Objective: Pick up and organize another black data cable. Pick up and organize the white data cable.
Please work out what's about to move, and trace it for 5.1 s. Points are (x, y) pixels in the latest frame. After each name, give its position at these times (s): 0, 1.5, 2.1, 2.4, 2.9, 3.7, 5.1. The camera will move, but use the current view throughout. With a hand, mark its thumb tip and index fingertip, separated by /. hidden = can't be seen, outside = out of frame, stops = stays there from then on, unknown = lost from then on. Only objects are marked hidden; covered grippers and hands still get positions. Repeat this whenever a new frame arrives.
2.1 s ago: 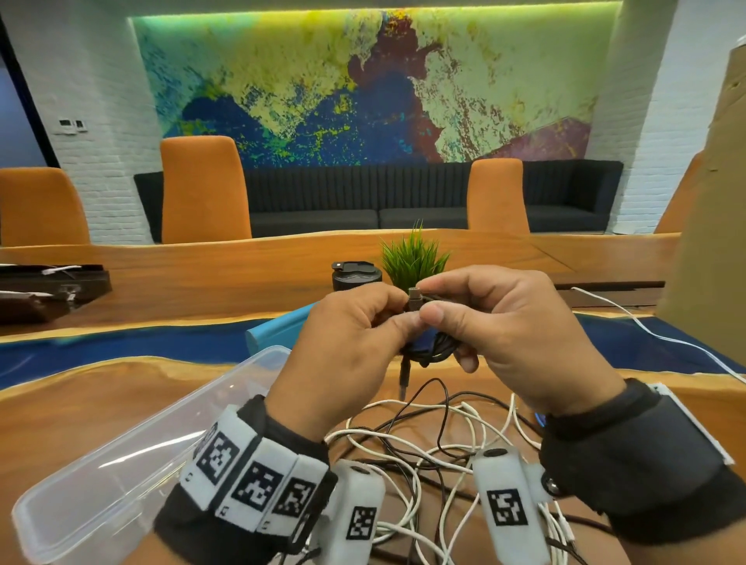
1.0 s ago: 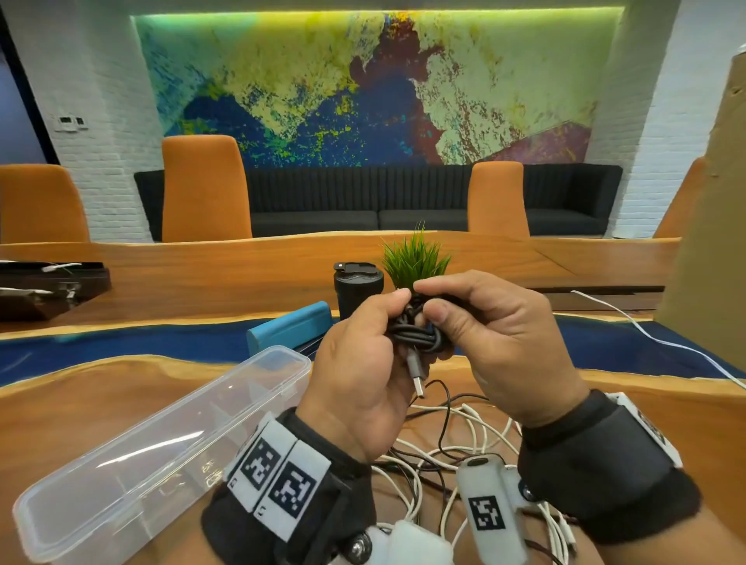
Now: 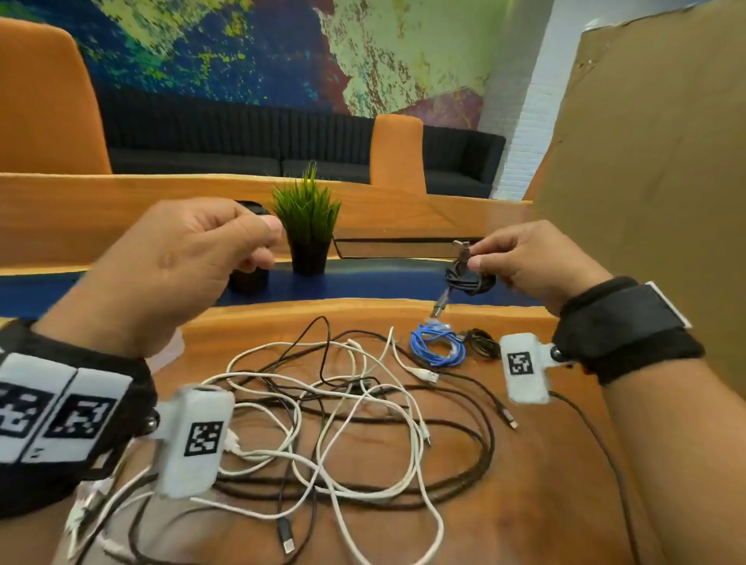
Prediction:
black USB cable with grey plug: (469, 277) (464, 358) (464, 358) (464, 358) (464, 358) (464, 358) hidden
white USB data cable: (390, 384) (361, 340) (262, 265) (267, 264) (274, 225) (242, 164) (222, 216)
left hand: (275, 212)/(289, 238) (265, 224)/(272, 238) (291, 198)/(294, 230) (302, 238)/(280, 242) (226, 160)/(239, 172) (197, 133)/(213, 146) (224, 175)/(265, 172)
right hand: (469, 263)/(465, 260) (397, 294)/(401, 294) (307, 226)/(299, 230) (307, 237)/(283, 214) (314, 271)/(319, 283) (324, 100)/(323, 129) (274, 274)/(286, 292)

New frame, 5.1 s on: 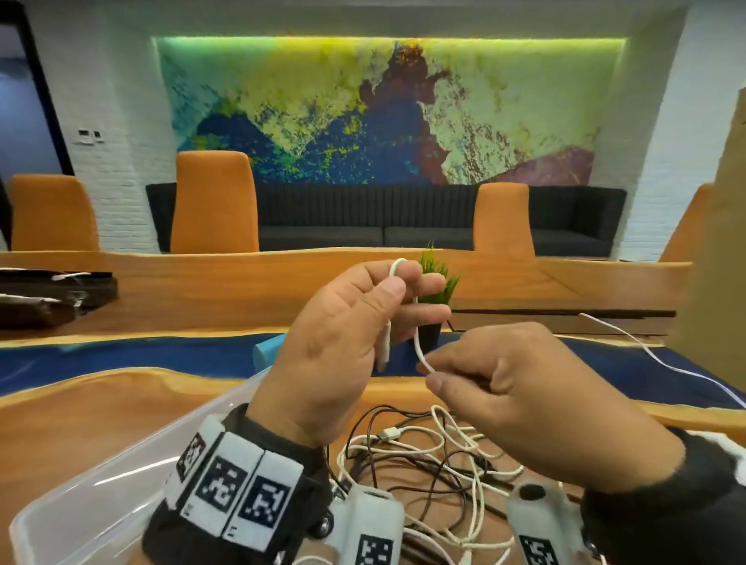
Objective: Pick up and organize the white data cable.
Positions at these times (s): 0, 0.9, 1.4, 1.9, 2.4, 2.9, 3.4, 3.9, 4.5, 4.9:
white USB data cable: (418, 344) (441, 315) (428, 290) (433, 301) (482, 349) (417, 307) (375, 283) (450, 355) (441, 347) (443, 342)
left hand: (393, 286)/(422, 279) (447, 335)/(453, 352) (396, 279)/(417, 305) (444, 319)/(446, 327) (472, 366)/(487, 399) (424, 315)/(440, 335) (353, 258)/(389, 266) (435, 351)/(450, 389) (428, 317)/(445, 344) (430, 314)/(434, 313)
right hand: (431, 376)/(436, 391) (448, 387)/(466, 408) (477, 314)/(460, 313) (453, 361)/(439, 367) (512, 279)/(487, 285) (456, 342)/(452, 363) (430, 371)/(405, 367) (498, 291)/(477, 291) (453, 336)/(433, 307) (461, 315)/(441, 322)

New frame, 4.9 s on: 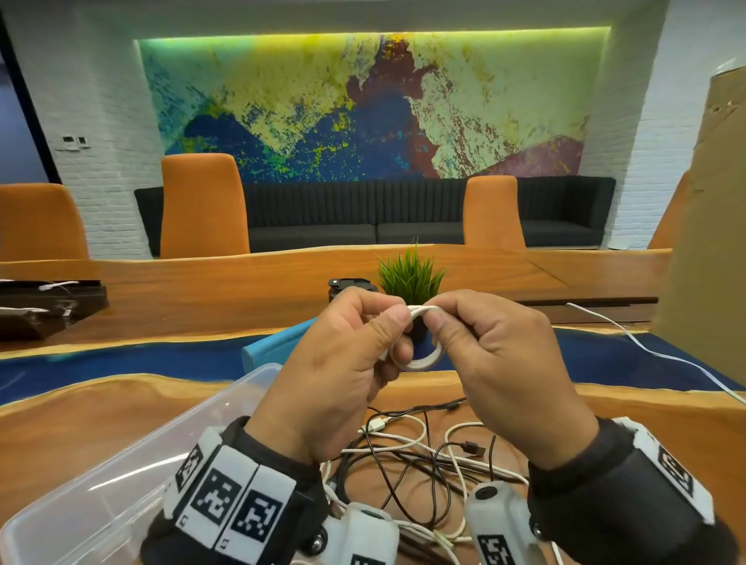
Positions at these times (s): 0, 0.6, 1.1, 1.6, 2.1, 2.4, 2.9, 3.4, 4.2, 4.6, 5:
white USB data cable: (416, 338) (331, 306) (402, 333) (412, 330) (413, 325) (399, 316) (375, 332) (358, 315) (407, 335) (378, 298) (401, 334)
left hand: (401, 312)/(408, 310) (317, 293)/(321, 278) (380, 323)/(389, 309) (385, 321)/(404, 310) (392, 310)/(397, 296) (374, 304)/(383, 287) (359, 318)/(370, 313) (336, 308)/(351, 324) (389, 321)/(409, 335) (360, 284)/(380, 294) (393, 310)/(407, 340)
right hand: (432, 311)/(414, 319) (433, 343)/(413, 348) (446, 313)/(439, 305) (461, 302)/(447, 300) (434, 314)/(399, 319) (403, 353)/(385, 340) (526, 256)/(509, 256) (461, 337)/(452, 346) (425, 333)/(403, 326) (397, 372)/(388, 322) (428, 335)/(420, 343)

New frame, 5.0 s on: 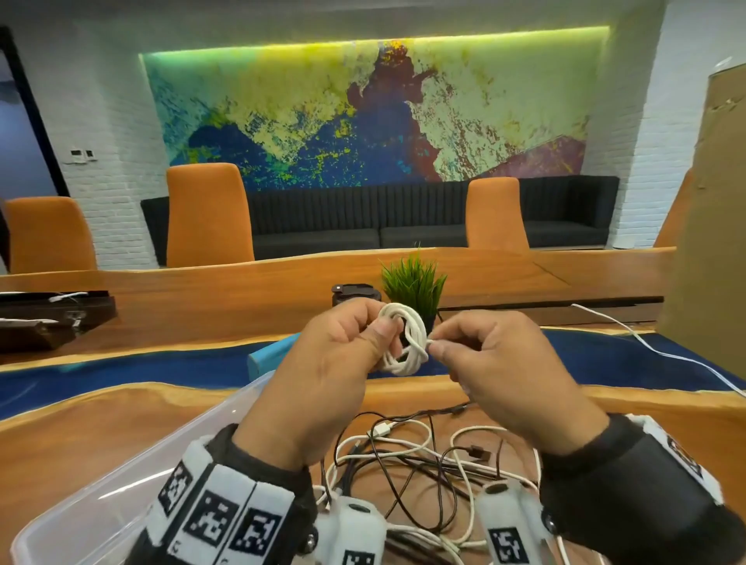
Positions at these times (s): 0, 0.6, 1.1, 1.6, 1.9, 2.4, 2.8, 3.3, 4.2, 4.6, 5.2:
white USB data cable: (403, 339) (385, 328) (425, 357) (411, 388) (422, 369) (416, 359) (436, 360) (404, 361) (425, 359) (432, 371) (546, 338)
left hand: (394, 316)/(409, 344) (384, 314)/(396, 315) (412, 339)/(429, 338) (421, 363)/(427, 361) (419, 342)/(432, 341) (406, 321)/(415, 318) (419, 339)/(429, 334) (393, 335)/(409, 318) (406, 327)/(427, 358) (422, 346)/(436, 341) (396, 315)/(400, 307)
right hand: (430, 339)/(422, 348) (403, 348)/(396, 336) (435, 322)/(449, 353) (440, 337)/(429, 347) (432, 328)/(420, 332) (444, 297)/(407, 337) (423, 389)/(423, 388) (435, 337)/(416, 339) (417, 347)/(408, 323) (435, 334)/(425, 332) (548, 301)/(545, 301)

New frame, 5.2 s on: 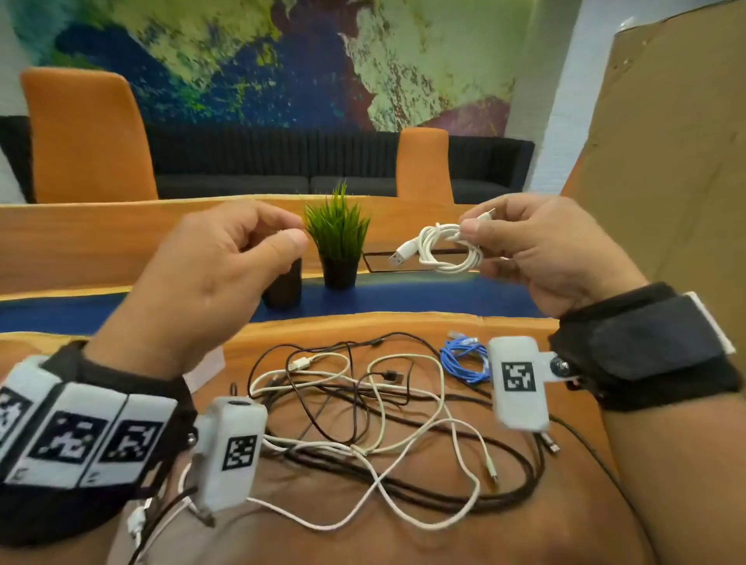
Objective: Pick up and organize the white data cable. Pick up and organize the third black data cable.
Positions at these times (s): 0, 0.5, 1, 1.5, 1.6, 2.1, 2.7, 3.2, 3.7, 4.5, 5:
white USB data cable: (448, 248) (547, 380) (497, 400) (497, 400) (497, 400) (497, 400) (497, 400) (497, 400) (497, 400) hidden hidden
thin black USB cable: (326, 387) (326, 387) (326, 387) (311, 388) (283, 352) (322, 232) (290, 215) (335, 132) (316, 190) (292, 187) (280, 249)
left hand: (305, 233)/(310, 227) (309, 233)/(301, 223) (279, 267)/(296, 275) (230, 248)/(256, 255) (236, 251)/(255, 258) (249, 222)/(284, 229) (212, 176)/(239, 190) (108, 105)/(139, 115) (206, 185)/(236, 211) (233, 193)/(263, 197) (270, 215)/(292, 191)
right hand: (457, 226)/(455, 228) (561, 366)/(552, 362) (454, 321)/(452, 323) (268, 359)/(265, 351) (268, 343)/(266, 340) (316, 184)/(317, 190) (288, 230)/(289, 239) (315, 15)/(308, 48) (313, 211)/(284, 167) (324, 201)/(301, 210) (296, 278)/(295, 293)

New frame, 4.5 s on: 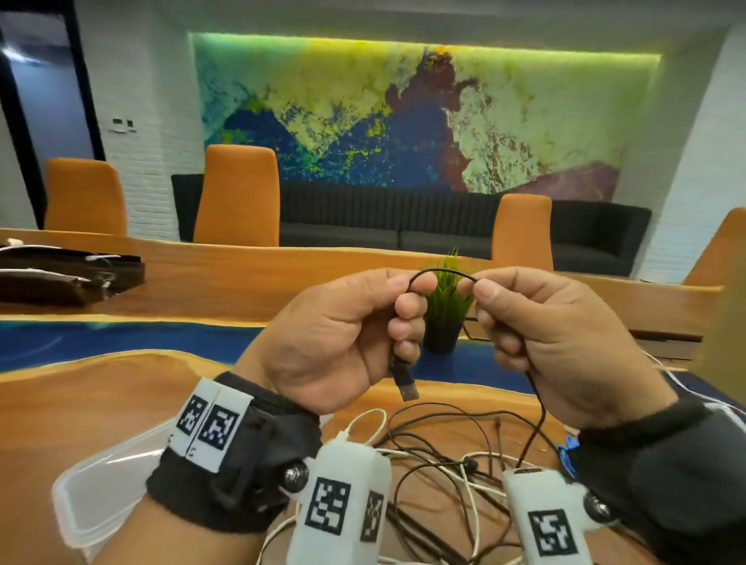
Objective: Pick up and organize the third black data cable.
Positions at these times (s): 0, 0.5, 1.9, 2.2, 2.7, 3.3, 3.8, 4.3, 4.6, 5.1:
thin black USB cable: (464, 277) (433, 330) (461, 314) (426, 311) (442, 314) (450, 317) (455, 324) (469, 332) (475, 330) (423, 309)
left hand: (409, 276)/(437, 284) (432, 296)/(452, 275) (445, 323)/(459, 337) (425, 288)/(454, 307) (442, 303)/(475, 329) (449, 313)/(477, 343) (448, 324)/(456, 350) (459, 311)/(459, 314) (457, 322)/(456, 308) (407, 301)/(405, 298)
right hand: (485, 289)/(460, 294) (455, 359)/(446, 372) (508, 300)/(488, 306) (471, 334)/(458, 350) (487, 308)/(469, 313) (496, 296)/(482, 304) (484, 317)/(469, 325) (489, 309)/(467, 304) (498, 296)/(473, 302) (500, 307)/(484, 303)

